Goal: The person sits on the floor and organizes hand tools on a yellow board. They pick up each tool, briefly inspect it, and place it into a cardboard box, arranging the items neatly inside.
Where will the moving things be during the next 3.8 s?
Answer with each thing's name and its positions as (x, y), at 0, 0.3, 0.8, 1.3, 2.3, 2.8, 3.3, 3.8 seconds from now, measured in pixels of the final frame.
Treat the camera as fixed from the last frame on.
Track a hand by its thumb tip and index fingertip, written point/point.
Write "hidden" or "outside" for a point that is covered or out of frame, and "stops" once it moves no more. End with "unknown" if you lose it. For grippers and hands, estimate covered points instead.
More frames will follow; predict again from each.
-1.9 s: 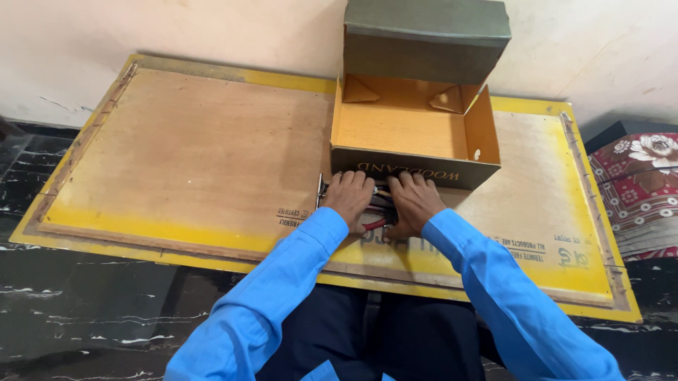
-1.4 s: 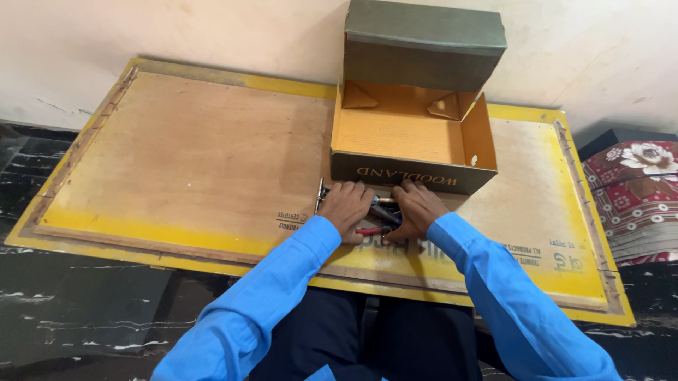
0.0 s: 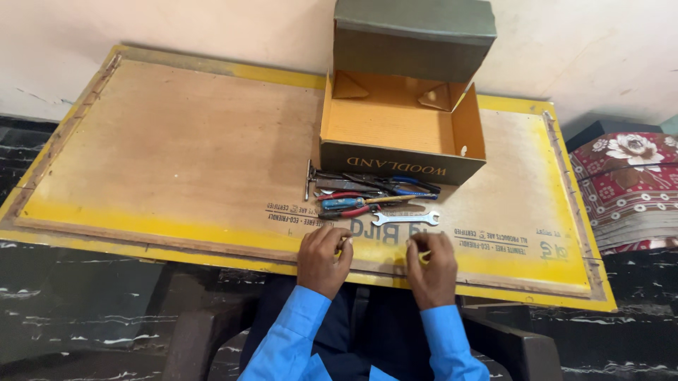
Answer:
blue-handled screwdriver with yellow shaft: (371, 200) (371, 200) (371, 200) (378, 201) (400, 216) (413, 220) (401, 235) (399, 216)
left hand: (348, 242)/(348, 237) (354, 253)/(356, 245) (351, 219)/(354, 200) (351, 217)/(352, 199) (379, 236)/(375, 232) (388, 244)/(397, 249) (386, 247)/(391, 226) (402, 259)/(401, 247)
right hand: (410, 242)/(412, 241) (400, 252)/(405, 253) (399, 254)/(406, 256) (399, 253)/(405, 255) (409, 229)/(412, 213) (405, 224)/(405, 221) (389, 232)/(401, 227) (396, 226)/(398, 216)

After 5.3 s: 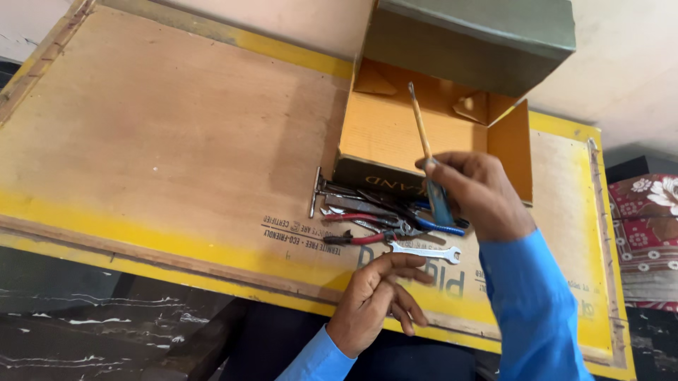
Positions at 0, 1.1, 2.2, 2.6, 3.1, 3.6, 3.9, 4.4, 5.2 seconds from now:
blue-handled screwdriver with yellow shaft: (427, 155) hidden (358, 138) stops
blue-handled pliers: (409, 214) (409, 214) (409, 214) (407, 215) (402, 206) (372, 256) (372, 253) (381, 268) (398, 272)
left hand: (392, 287)/(419, 267) (407, 294)/(414, 284) outside (417, 316)/(393, 327) (376, 272)/(380, 277) (367, 264)/(394, 245) (361, 254)/(384, 233) (363, 255)/(394, 248) (393, 279)/(400, 247)
right hand: (429, 167)/(424, 173) (348, 142)/(354, 138) (439, 234)/(441, 214) (423, 235)/(426, 219) (438, 238)/(442, 222) (407, 296)/(388, 287) (414, 309)/(402, 279) (389, 350)/(420, 287) (496, 311)/(448, 310)

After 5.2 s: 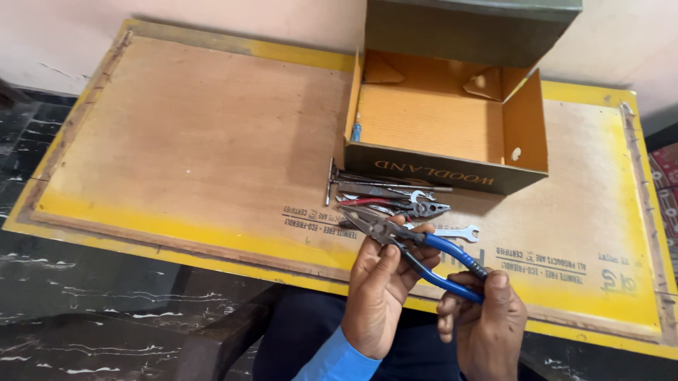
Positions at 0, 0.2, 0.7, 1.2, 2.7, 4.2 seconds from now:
blue-handled pliers: (411, 248) (403, 247) (410, 258) (393, 258) (401, 261) (396, 263)
left hand: (392, 246)/(400, 218) (390, 248)/(395, 215) (411, 269)/(407, 228) (407, 252)/(395, 235) (386, 242)/(407, 230) (383, 242)/(403, 230)
right hand: (503, 274)/(457, 279) (492, 267)/(447, 278) (465, 264)/(429, 266) (407, 293)/(392, 280) (434, 285)/(393, 286) (401, 293)/(375, 289)

